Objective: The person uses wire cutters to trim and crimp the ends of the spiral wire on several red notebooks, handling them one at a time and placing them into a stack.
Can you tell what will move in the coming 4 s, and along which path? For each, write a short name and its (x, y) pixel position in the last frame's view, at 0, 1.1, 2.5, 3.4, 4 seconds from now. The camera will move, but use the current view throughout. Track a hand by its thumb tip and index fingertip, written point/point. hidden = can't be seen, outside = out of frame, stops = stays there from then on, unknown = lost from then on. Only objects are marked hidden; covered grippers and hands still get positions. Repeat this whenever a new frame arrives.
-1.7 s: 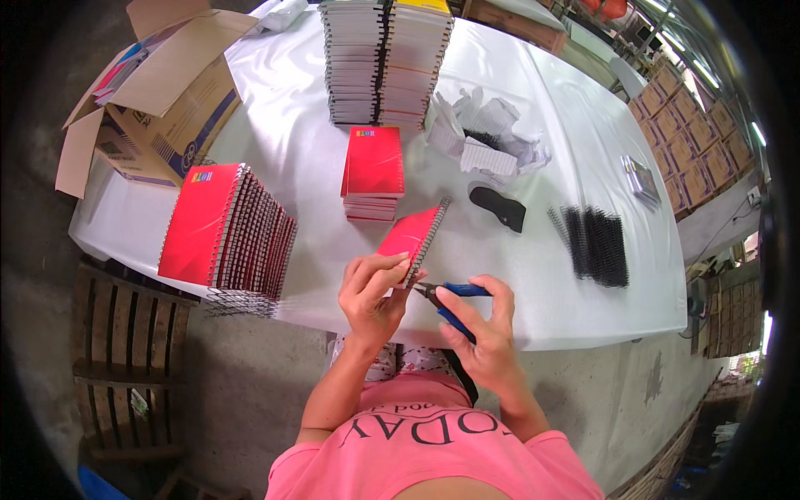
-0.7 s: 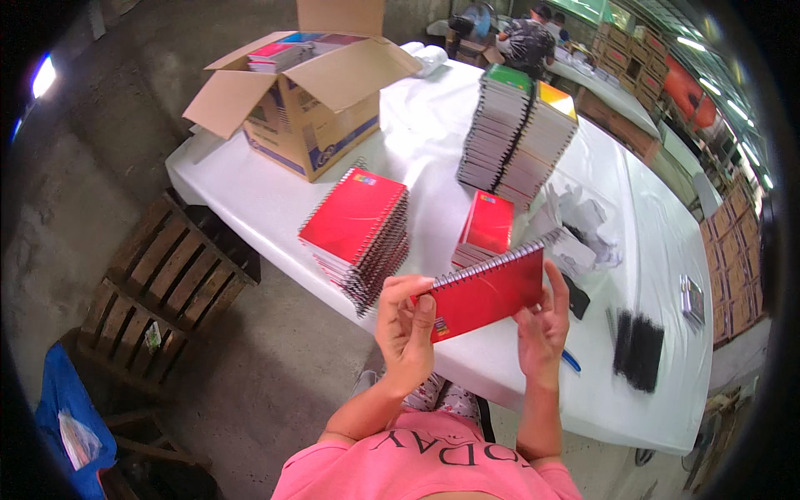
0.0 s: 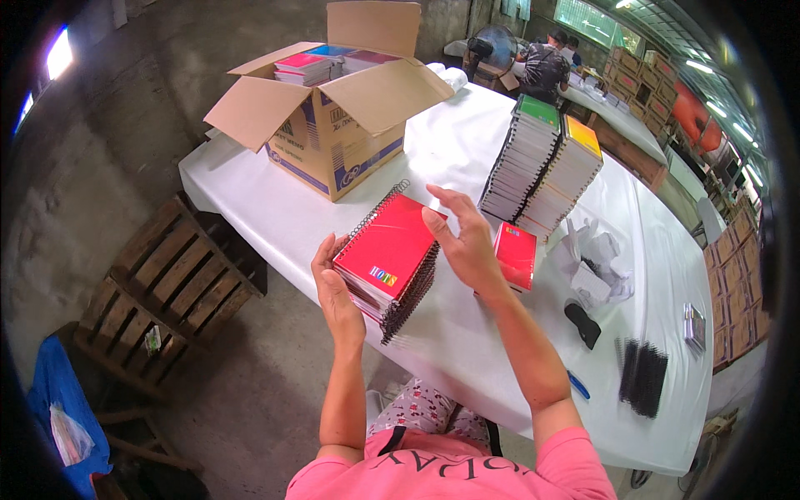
red notebook: (515, 255) (520, 242) (500, 346) (508, 352) (512, 353)
red notebook: hidden (496, 249) (517, 254) stops
black spiral wire coil: hidden hidden (569, 369) (545, 376) (544, 392)
left hand: (322, 270)/(333, 238) (529, 343)/(539, 328) (519, 364)/(510, 350) (522, 373)/(511, 349) (517, 375)/(503, 350)
right hand: (427, 214)/(431, 188) (524, 253)/(535, 241) (559, 368)/(557, 357) (542, 371)/(545, 354) (585, 334)/(587, 313)

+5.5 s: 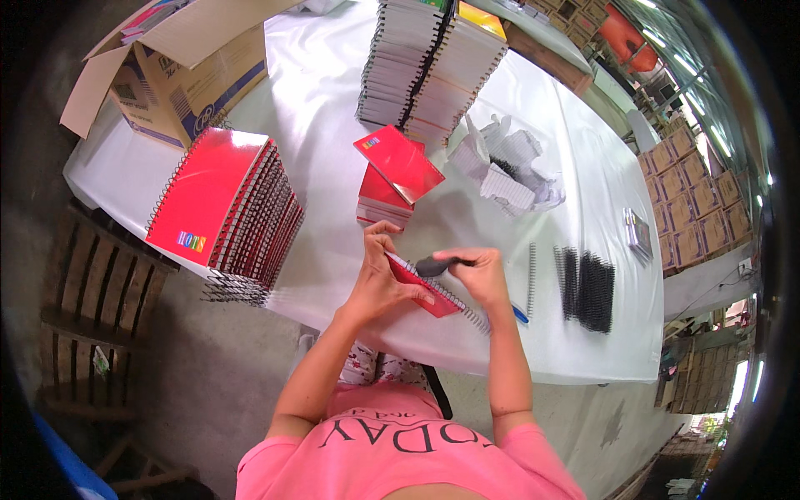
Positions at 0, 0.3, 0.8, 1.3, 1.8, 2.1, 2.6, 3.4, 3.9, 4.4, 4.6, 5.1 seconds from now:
blue-handled wire cutters: (518, 315) (518, 315) (518, 315) (518, 315) (518, 315) (518, 315) (518, 315) (518, 315) (518, 315) (518, 315) (506, 311) (495, 326)
black rubber shoe sole: (442, 265) (469, 266) (417, 295) (443, 298) (465, 299) (465, 301) (460, 274) (437, 284) (428, 270) (468, 244) stops
red notebook: (422, 286) (424, 287) (435, 286) (436, 285) (428, 306) (428, 306) (424, 285) (427, 300) (428, 300) (425, 293) (429, 276) (436, 271)
black spiral wire coil: (455, 302) (450, 299) (459, 279) (460, 288) (454, 327) (455, 328) (439, 286) (458, 319) (447, 311) (438, 278) stops
left hand: (433, 301)/(391, 247) (433, 299)/(392, 246) (413, 289)/(413, 260) (428, 294)/(407, 262) (436, 320)/(402, 269) (435, 312)/(401, 265) (428, 292)/(410, 259) (439, 317)/(403, 265) (439, 319)/(401, 266) (411, 277)/(405, 272) (415, 291)/(414, 265) (420, 296)/(430, 272)
right hand: (450, 272)/(438, 257) (460, 265)/(456, 254) (425, 314)/(431, 298) (434, 325)/(438, 305) (449, 303)/(444, 287) (429, 307)/(433, 286) (436, 295)/(443, 274) (434, 286)/(432, 273) (434, 275)/(432, 265) (487, 298)/(510, 269) (479, 322)/(495, 299) (436, 339)/(451, 306)

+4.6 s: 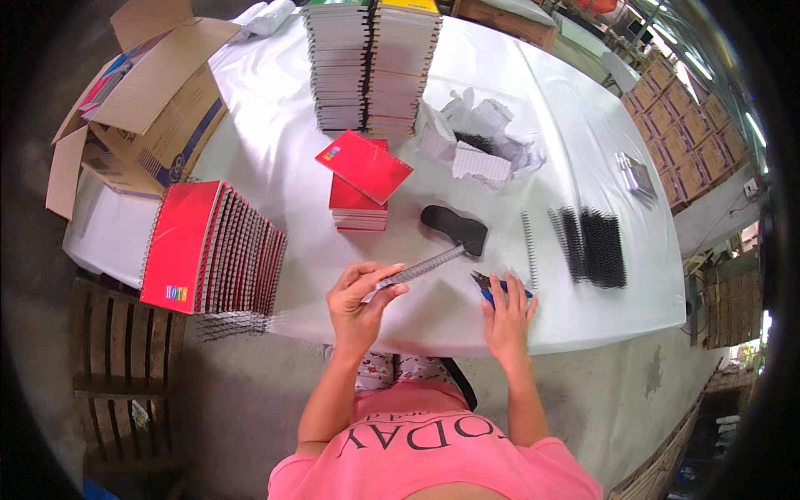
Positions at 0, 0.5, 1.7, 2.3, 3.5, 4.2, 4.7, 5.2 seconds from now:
blue-handled wire cutters: (495, 291) (450, 323) (492, 298) (501, 303) stops
red notebook: (414, 271) (417, 265) (400, 275) (138, 367) (179, 243) stops
red notebook: (364, 166) (364, 166) (364, 166) (364, 166) (364, 166) (383, 275) (388, 277) (394, 285)
black spiral wire coil: (421, 266) (425, 265) (398, 263) (122, 346) (205, 246) stops
black spiral wire coil: (529, 249) (529, 249) (529, 249) (529, 249) (529, 249) (529, 249) (529, 249) (495, 264)
left hand: (404, 289)/(395, 264) (409, 293)/(408, 268) (332, 295)/(325, 268) (129, 372)/(82, 353) (115, 382)/(106, 324) (408, 307)/(408, 287) (415, 288)/(412, 266) (435, 289)/(411, 272)
right hand: (484, 303)/(495, 276) (430, 333)/(435, 298) (481, 308)/(488, 288) (240, 329)/outside (295, 158)/(328, 108) (421, 285)/(424, 266) (520, 231)/(540, 201) (483, 270)/(479, 256)

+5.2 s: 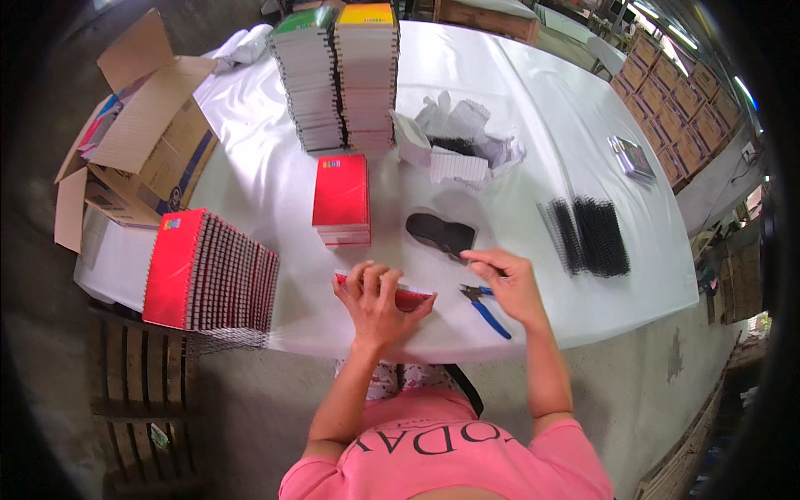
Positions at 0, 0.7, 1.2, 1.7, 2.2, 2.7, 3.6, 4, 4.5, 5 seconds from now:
black rubber shoe sole: (441, 234) (441, 234) (441, 234) (436, 226) (440, 295) (425, 269) (409, 249) (425, 260) (481, 263) (422, 296)
red notebook: (386, 294) (389, 290) (386, 291) (393, 295) (392, 293) (395, 291) (401, 289) (402, 281) (408, 298) (395, 293)
black spiral wire coil: (481, 264) (458, 292) (448, 294) (461, 314) (461, 311) (441, 301) (426, 282) (428, 260) (436, 302) (443, 311)
left hand: (426, 294)/(398, 280) (431, 294)/(399, 285) (423, 303)/(398, 283) (422, 307)/(389, 292) (424, 301)/(389, 291) (417, 300)/(382, 280) (411, 292)/(359, 267) (406, 284)/(377, 273) (407, 300)/(367, 270) (407, 307)/(366, 273)
right hand: (472, 271)/(466, 257) (443, 292)/(434, 287) (445, 299)/(433, 277) (457, 243)/(445, 219) (453, 278)/(440, 273) (438, 278)/(423, 267) (431, 253)/(422, 237) (417, 286)/(425, 265) (453, 274)/(453, 261) (420, 283)/(413, 271)

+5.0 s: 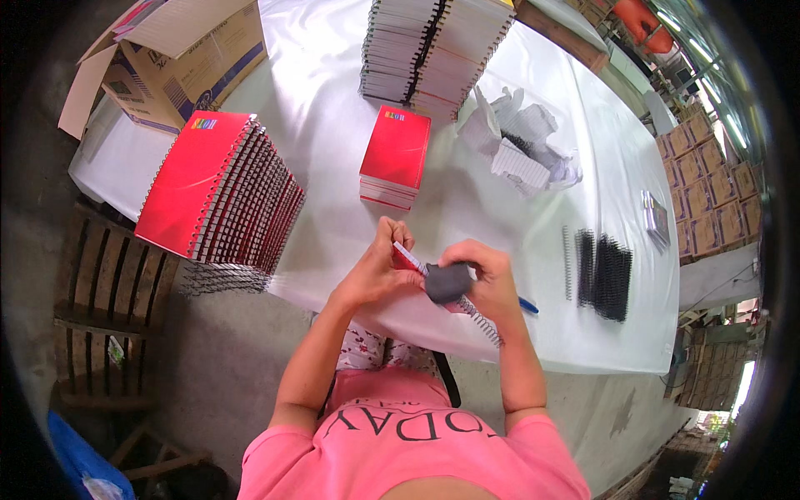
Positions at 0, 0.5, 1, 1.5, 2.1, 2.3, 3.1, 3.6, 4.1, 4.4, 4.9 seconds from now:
blue-handled wire cutters: (522, 305) (522, 305) (522, 305) (485, 309) (438, 321) (490, 291) (531, 303) stops
black rubber shoe sole: (449, 282) (432, 253) (500, 223) stops
red notebook: (418, 270) (433, 283) (437, 279) (446, 242) (442, 235) (427, 244) (184, 181) stops
red notebook: (396, 147) (396, 147) (396, 147) (396, 147) (396, 147) (396, 147) (396, 147) (396, 147) (411, 150) (415, 137) (429, 265)
red notebook: hidden hidden hidden hidden hidden hidden hidden hidden hidden (385, 152) (403, 146)
black spiral wire coil: (465, 304) (448, 288) (444, 271) (457, 247) (461, 239) (429, 224) (149, 167) stops
left hand: (426, 288)/(397, 241) (431, 287)/(400, 244) (419, 267)/(420, 250) (425, 271)/(432, 244) (425, 266)/(427, 247) (388, 238)/(360, 202) (147, 200)/(145, 180) (117, 260)/(132, 197) (418, 367)/(410, 347) (425, 269)/(426, 254) (456, 294)/(454, 254)
right hand: (450, 268)/(447, 254) (439, 259)/(437, 243) (509, 287)/(537, 256) (459, 326)/(472, 292) (455, 317)/(432, 296) (482, 304)/(493, 281) (225, 127)/(233, 85) (258, 107)/(273, 80) (408, 160)/(435, 159) (416, 161)/(445, 148) (447, 296)/(450, 272)

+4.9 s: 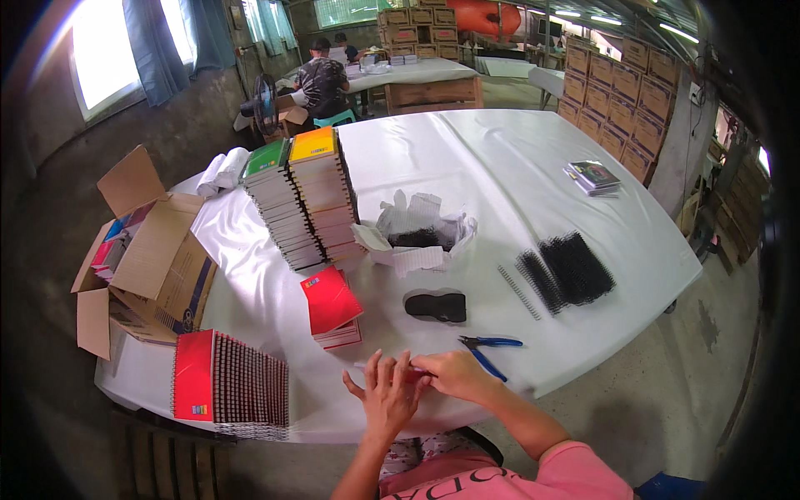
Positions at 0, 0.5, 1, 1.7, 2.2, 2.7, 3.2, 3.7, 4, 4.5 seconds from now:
black rubber shoe sole: (435, 306) (435, 306) (435, 306) (435, 306) (435, 306) (435, 306) (435, 306) (467, 355) (424, 362) (433, 359)
red notebook: (398, 371) (399, 380) (385, 382) (387, 376) (387, 374) (386, 373) (388, 378) stops
black spiral wire coil: (519, 292) (519, 272) (528, 268) (445, 353) (444, 366) (443, 365) (442, 373) (456, 379) (461, 382) (432, 380)
left hand: (427, 381)/(405, 354) (435, 381)/(407, 377) (422, 376)/(400, 375) (425, 372)/(400, 371) (425, 370)/(399, 368) (424, 371)/(397, 367) (427, 375)/(396, 373) (422, 385)/(387, 378) (422, 386)/(388, 382) (415, 385)/(378, 374)
right hand: (422, 386)/(414, 368) (521, 282)/(525, 264) (538, 267)/(529, 247) (440, 360)/(434, 351) (442, 375)/(431, 364) (439, 373)/(429, 361) (437, 365)/(423, 354) (443, 360)/(430, 359) (436, 362)/(420, 358) (421, 366)/(403, 360)

